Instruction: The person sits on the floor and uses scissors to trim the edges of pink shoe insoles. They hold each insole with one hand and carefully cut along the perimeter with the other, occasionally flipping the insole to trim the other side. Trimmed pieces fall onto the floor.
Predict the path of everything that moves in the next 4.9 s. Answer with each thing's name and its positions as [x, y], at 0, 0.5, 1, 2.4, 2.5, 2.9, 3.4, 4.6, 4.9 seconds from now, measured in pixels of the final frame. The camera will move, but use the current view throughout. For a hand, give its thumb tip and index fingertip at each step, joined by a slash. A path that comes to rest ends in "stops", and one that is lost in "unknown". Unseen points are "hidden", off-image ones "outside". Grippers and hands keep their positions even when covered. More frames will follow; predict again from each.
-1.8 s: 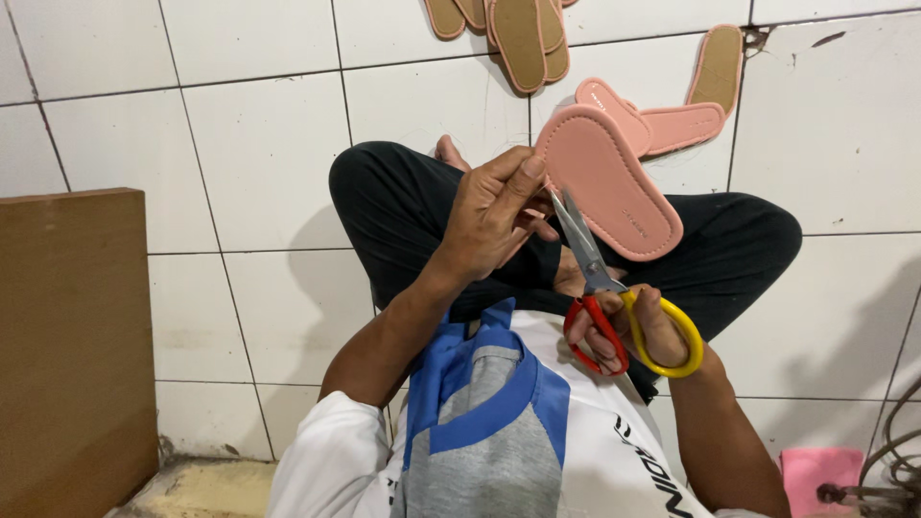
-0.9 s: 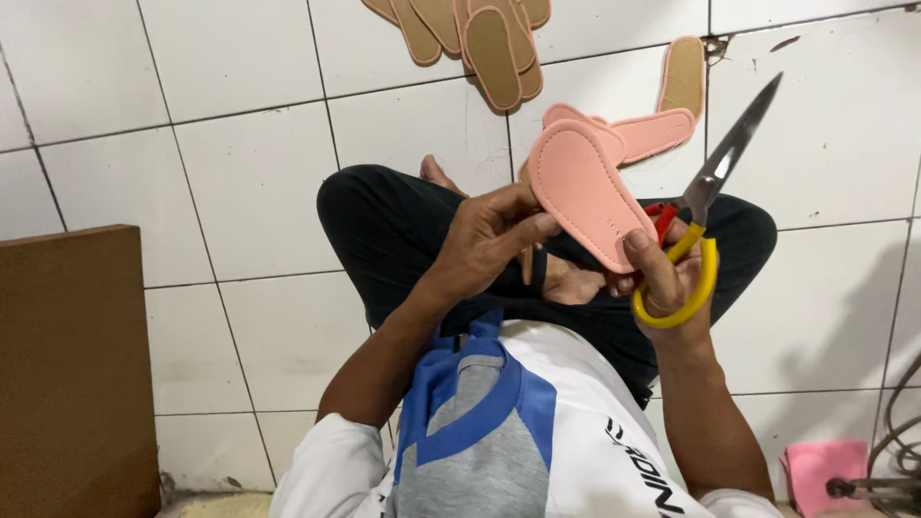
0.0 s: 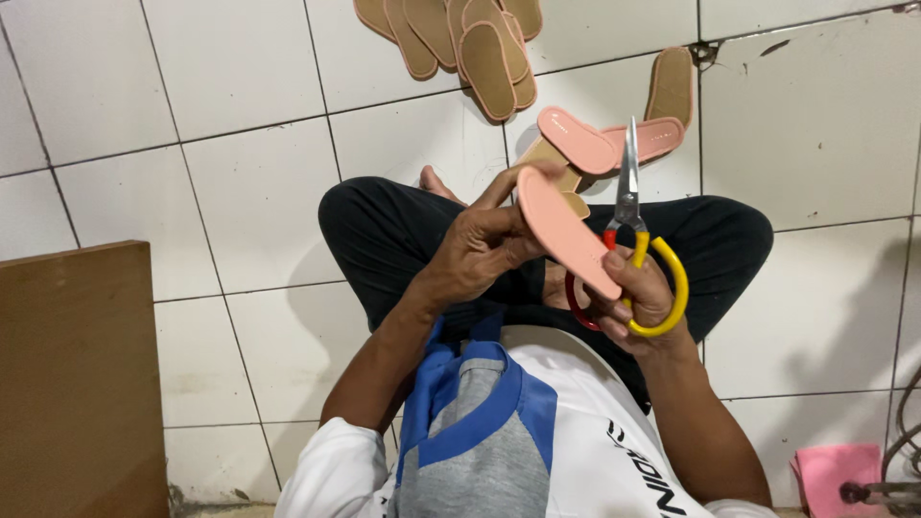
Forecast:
scissors with red and yellow handles: [627, 230] [604, 279] [626, 236] [658, 244] [659, 258] [695, 204] [596, 289] [584, 287] [585, 283]
pink insole with brown underside: [567, 232] [533, 211] [542, 226] hidden hidden hidden hidden hidden hidden
pink insole with brown underside: hidden hidden hidden [570, 269] [565, 244] [558, 183] [560, 178] [575, 187] [577, 189]
left hand: [537, 246]/[549, 233] [520, 186]/[525, 201] [512, 198]/[518, 208] [513, 253]/[534, 237] [499, 233]/[525, 228] [483, 167]/[517, 175] [484, 170]/[519, 174] [494, 184]/[529, 190] [495, 184]/[529, 191]
right hand: [615, 251]/[594, 268] [640, 293]/[577, 315] [586, 277]/[594, 246] [607, 287]/[614, 252] [611, 283]/[623, 241] [663, 234]/[663, 209] [661, 296]/[576, 340] [639, 282]/[594, 321] [640, 276]/[590, 317]

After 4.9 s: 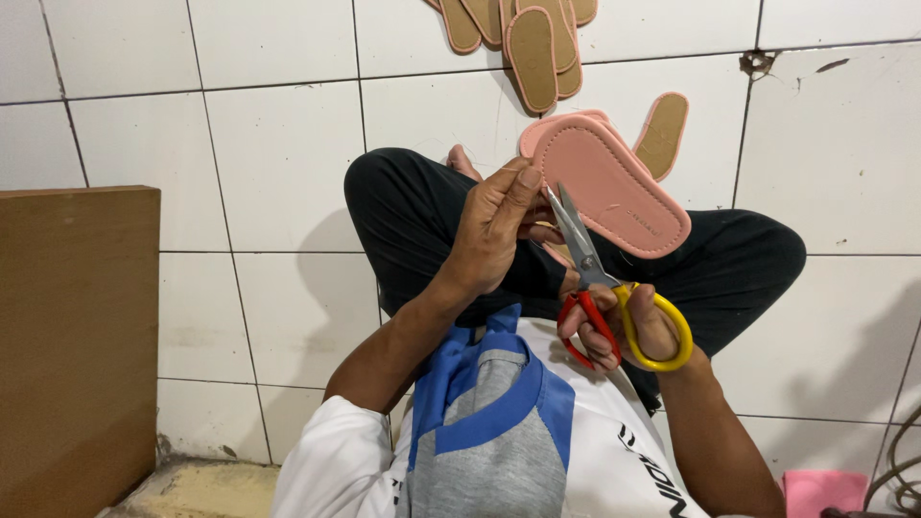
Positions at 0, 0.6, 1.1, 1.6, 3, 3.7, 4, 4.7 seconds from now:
scissors with red and yellow handles: [600, 283] [717, 227] [743, 233] [727, 222] [625, 272] [656, 259] [650, 190] [690, 209]
pink insole with brown underside: [610, 187] [608, 191] [643, 186] [633, 209] [573, 203] [565, 221] [585, 174] [562, 27]
left hand: [527, 172]/[559, 184] [528, 182]/[563, 185] [573, 232]/[600, 196] [572, 230]/[573, 227] [553, 192]/[553, 210] [544, 210]/[542, 228] [520, 183]/[532, 196] [533, 181]/[569, 191]
right hand: [658, 284]/[599, 318] [675, 247]/[665, 239] [677, 238]/[679, 250] [690, 247]/[659, 245] [666, 281]/[598, 305] [667, 271]/[627, 287] [596, 216]/[606, 194] [620, 241]/[645, 224]

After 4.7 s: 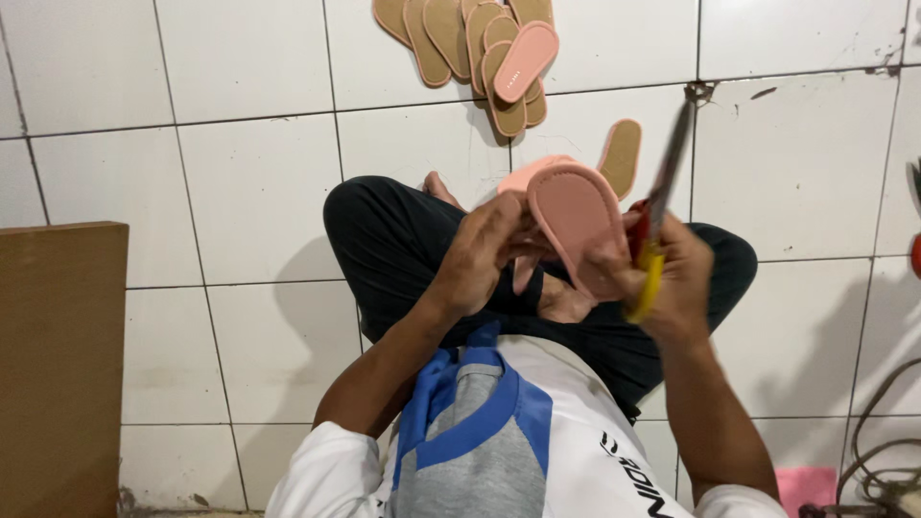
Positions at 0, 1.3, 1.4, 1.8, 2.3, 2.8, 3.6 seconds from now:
scissors with red and yellow handles: [653, 223] [592, 308] [588, 306] [589, 306] [584, 296] [665, 244] [620, 293]
pink insole with brown underside: [580, 227] [563, 211] [565, 216] [563, 204] [569, 213] [576, 227] [543, 221]
left hand: [508, 202]/[542, 211] [503, 192]/[528, 206] [504, 191]/[528, 210] [497, 190]/[524, 202] [501, 195]/[527, 212] [510, 214]/[528, 182] [517, 209]/[522, 218]
right hand: [593, 256]/[614, 239] [652, 313]/[566, 358] [645, 313]/[563, 350] [633, 320]/[575, 352] [631, 300]/[570, 349] [614, 261]/[619, 265] [641, 308]/[584, 300]

